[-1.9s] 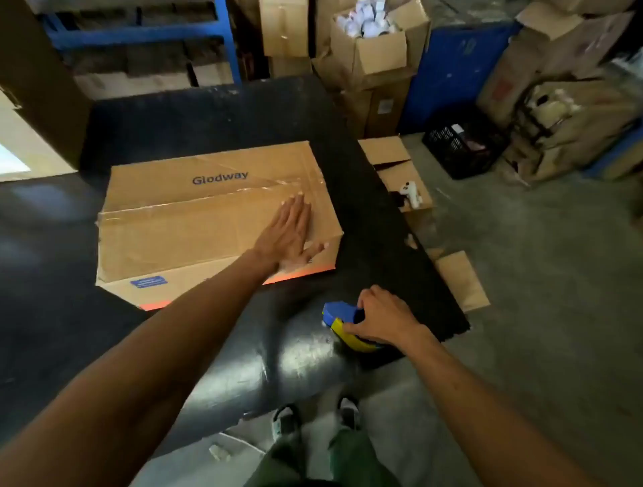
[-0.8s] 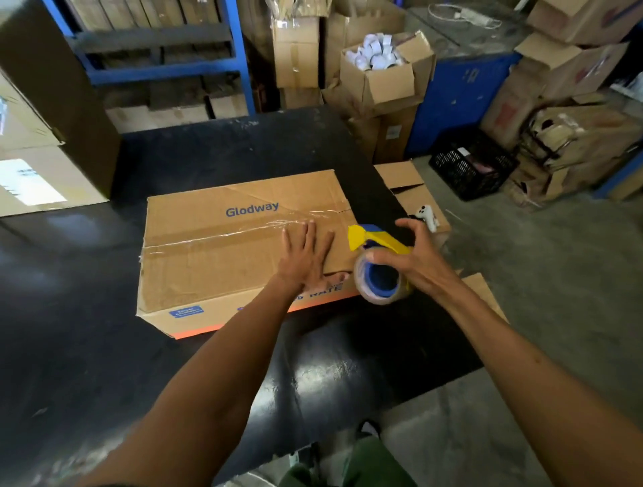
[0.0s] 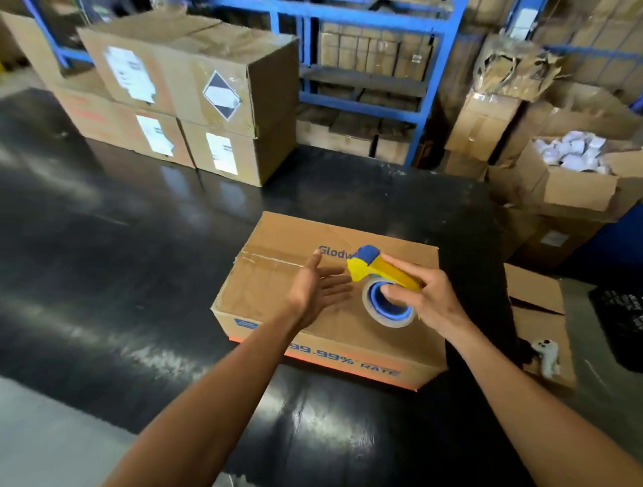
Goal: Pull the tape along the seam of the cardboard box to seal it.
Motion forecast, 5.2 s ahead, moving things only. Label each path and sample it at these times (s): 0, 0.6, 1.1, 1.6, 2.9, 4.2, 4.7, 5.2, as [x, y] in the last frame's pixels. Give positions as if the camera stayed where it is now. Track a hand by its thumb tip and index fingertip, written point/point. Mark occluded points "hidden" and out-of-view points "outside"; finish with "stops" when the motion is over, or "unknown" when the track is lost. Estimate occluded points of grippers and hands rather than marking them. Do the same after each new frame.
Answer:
yellow and blue tape dispenser: [385, 286] [357, 274] [343, 269] [336, 260] [320, 252] [298, 254] [300, 254] [339, 262]
left hand: [322, 254]/[345, 272] [315, 249]/[320, 252] [306, 263]/[311, 250] [297, 255]/[312, 260] [252, 226]/[249, 239] [231, 248]/[208, 241] [267, 262]/[263, 240] [269, 266]/[262, 239]
right hand: [383, 290]/[382, 257] [363, 288]/[359, 250] [345, 281]/[342, 244] [340, 274]/[336, 238] [317, 265]/[314, 232] [292, 261]/[284, 243] [291, 258]/[284, 237] [333, 269]/[322, 250]

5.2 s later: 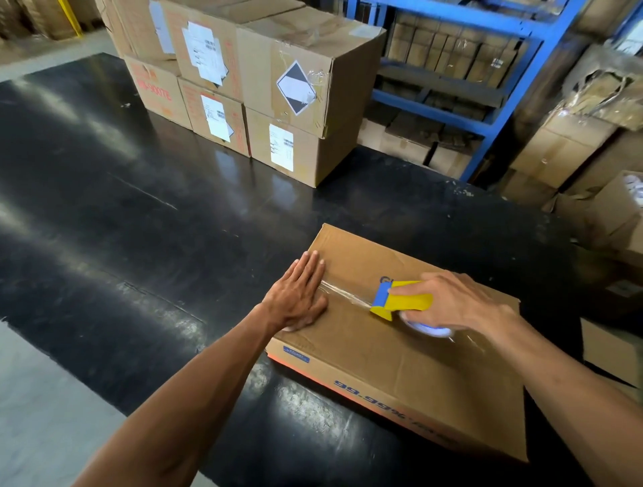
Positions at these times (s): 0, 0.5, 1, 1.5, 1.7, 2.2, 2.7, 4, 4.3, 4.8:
yellow and blue tape dispenser: [410, 304] [421, 314] [426, 315] [486, 341] [469, 339] [451, 333] [490, 344] [542, 377] [535, 388] [568, 391]
left hand: [327, 292]/[321, 258] [378, 327]/[369, 289] [389, 336]/[382, 294] [388, 336]/[384, 294] [367, 333]/[368, 292] [424, 367]/[406, 309] [420, 371]/[408, 313] [480, 416]/[462, 338] [505, 396]/[466, 336] [498, 360]/[462, 309]
right hand: [402, 312]/[390, 286] [415, 318]/[399, 297] [421, 323]/[410, 302] [481, 350]/[461, 328] [463, 346]/[444, 324] [443, 339]/[426, 315] [486, 355]/[473, 334] [536, 394]/[515, 357] [523, 401]/[504, 365] [559, 394]/[555, 366]

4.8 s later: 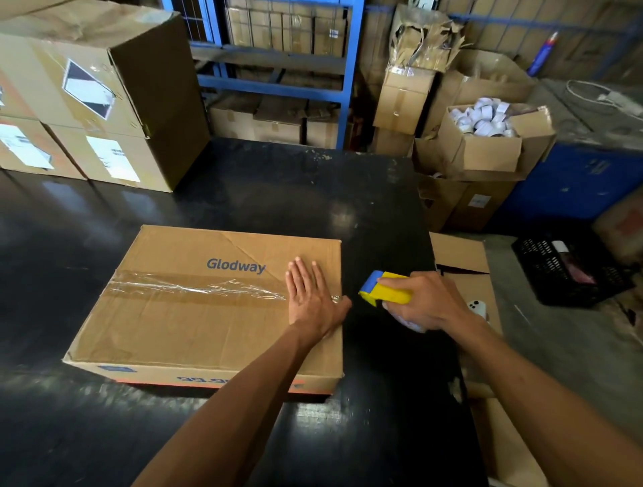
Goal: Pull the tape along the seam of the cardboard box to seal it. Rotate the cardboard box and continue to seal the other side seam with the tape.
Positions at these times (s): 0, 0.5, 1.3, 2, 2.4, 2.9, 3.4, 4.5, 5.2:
brown Glodway cardboard box: [214, 306] [263, 294] [246, 297] [267, 293] stops
yellow and blue tape dispenser: [393, 295] [362, 272] [301, 331] [248, 387] [233, 391] [282, 379] [280, 381] [269, 384] [263, 374]
left hand: [344, 292]/[310, 260] [310, 355]/[331, 300] [276, 376]/[293, 326] [205, 316]/[233, 347] [205, 360]/[224, 353] [201, 356]/[205, 344] [174, 373]/[177, 350] [173, 368]/[175, 353] [174, 374]/[155, 351]
right hand: [386, 301]/[383, 279] [353, 264]/[361, 241] [289, 325]/[301, 294] [245, 408]/[239, 361] [231, 412]/[229, 362] [280, 407]/[269, 356] [277, 402]/[257, 369] [276, 418]/[257, 381] [260, 401]/[240, 366]

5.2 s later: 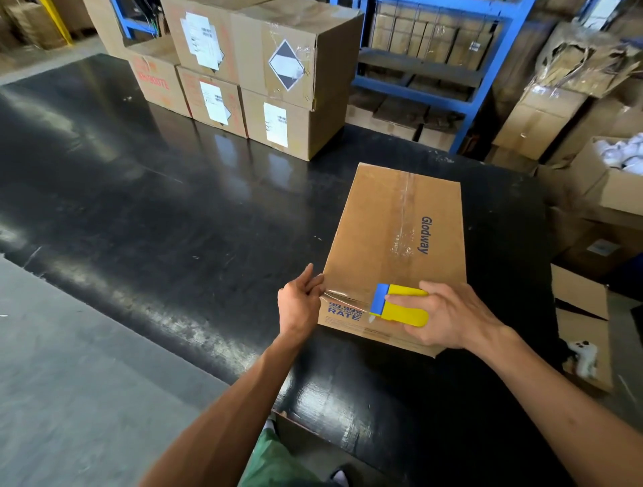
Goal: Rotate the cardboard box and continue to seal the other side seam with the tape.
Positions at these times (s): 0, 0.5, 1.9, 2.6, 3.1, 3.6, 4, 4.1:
brown Glodway cardboard box: [399, 255] [399, 255] [399, 255] [385, 247] [385, 248] [376, 242] [369, 240] [369, 240]
yellow and blue tape dispenser: [404, 305] [404, 305] [455, 321] [431, 311] [484, 334] [455, 334] [455, 331] [461, 333]
left hand: [322, 287]/[308, 267] [309, 285]/[324, 251] [372, 309]/[385, 278] [381, 307]/[395, 287] [382, 307]/[398, 288] [399, 317]/[416, 294] [388, 312]/[406, 289] [388, 313]/[407, 289]
right hand: [398, 324]/[384, 294] [397, 321]/[384, 292] [457, 343]/[434, 309] [427, 328]/[411, 296] [493, 368]/[472, 326] [459, 364]/[441, 326] [461, 356]/[442, 319] [467, 360]/[448, 322]

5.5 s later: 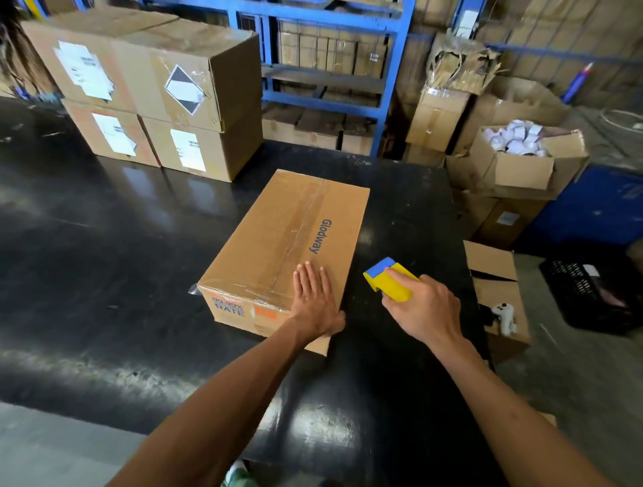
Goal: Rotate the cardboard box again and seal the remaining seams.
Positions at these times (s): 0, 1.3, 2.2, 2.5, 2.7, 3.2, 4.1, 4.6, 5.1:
brown Glodway cardboard box: [291, 254] [290, 271] [291, 256] [294, 256] [309, 258] [308, 259] [331, 268] [337, 268] [337, 268]
yellow and blue tape dispenser: [393, 282] [379, 268] [414, 261] [411, 268] [398, 271] [380, 275] [370, 291] [382, 299] [373, 308]
left hand: [344, 307]/[320, 266] [344, 321]/[328, 261] [388, 292]/[348, 253] [377, 308]/[350, 264] [319, 326]/[328, 272] [327, 321]/[332, 281] [324, 328]/[338, 291] [322, 260]/[334, 274] [337, 291]/[341, 279]
right hand: [383, 297]/[391, 270] [369, 259]/[382, 240] [408, 250]/[422, 231] [405, 257]/[418, 240] [391, 260]/[404, 245] [373, 264]/[386, 247] [361, 281]/[370, 259] [380, 314]/[382, 278] [372, 325]/[370, 285]

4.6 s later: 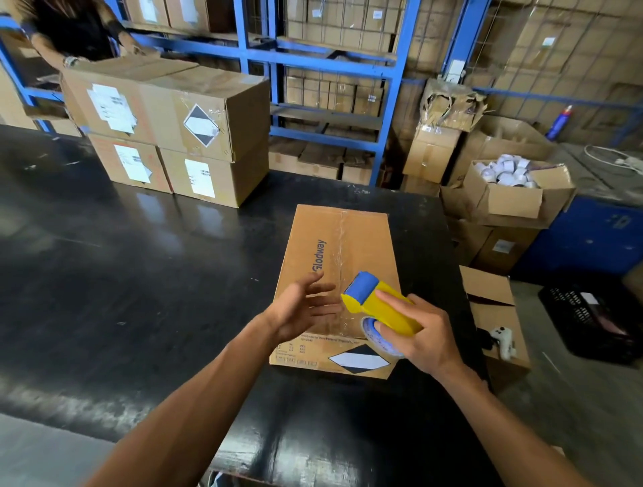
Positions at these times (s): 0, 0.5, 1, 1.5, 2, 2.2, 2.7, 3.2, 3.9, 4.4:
yellow and blue tape dispenser: [381, 311] [372, 318] [371, 324] [336, 334] [335, 333] [336, 332] [335, 332] [334, 330] [388, 338] [387, 335]
left hand: [325, 275]/[336, 290] [339, 304]/[343, 294] [288, 315]/[273, 296] [262, 325]/[248, 306] [264, 326]/[251, 307] [267, 330]/[254, 306] [299, 335]/[309, 306] [301, 335]/[307, 305] [301, 339]/[313, 303] [349, 337]/[353, 312]
right hand: [379, 325]/[380, 292] [371, 335]/[369, 297] [373, 348]/[359, 317] [331, 349]/[317, 321] [332, 350]/[318, 322] [332, 349]/[319, 321] [332, 350]/[319, 321] [337, 359]/[324, 332] [401, 371]/[382, 340] [395, 364]/[376, 334]

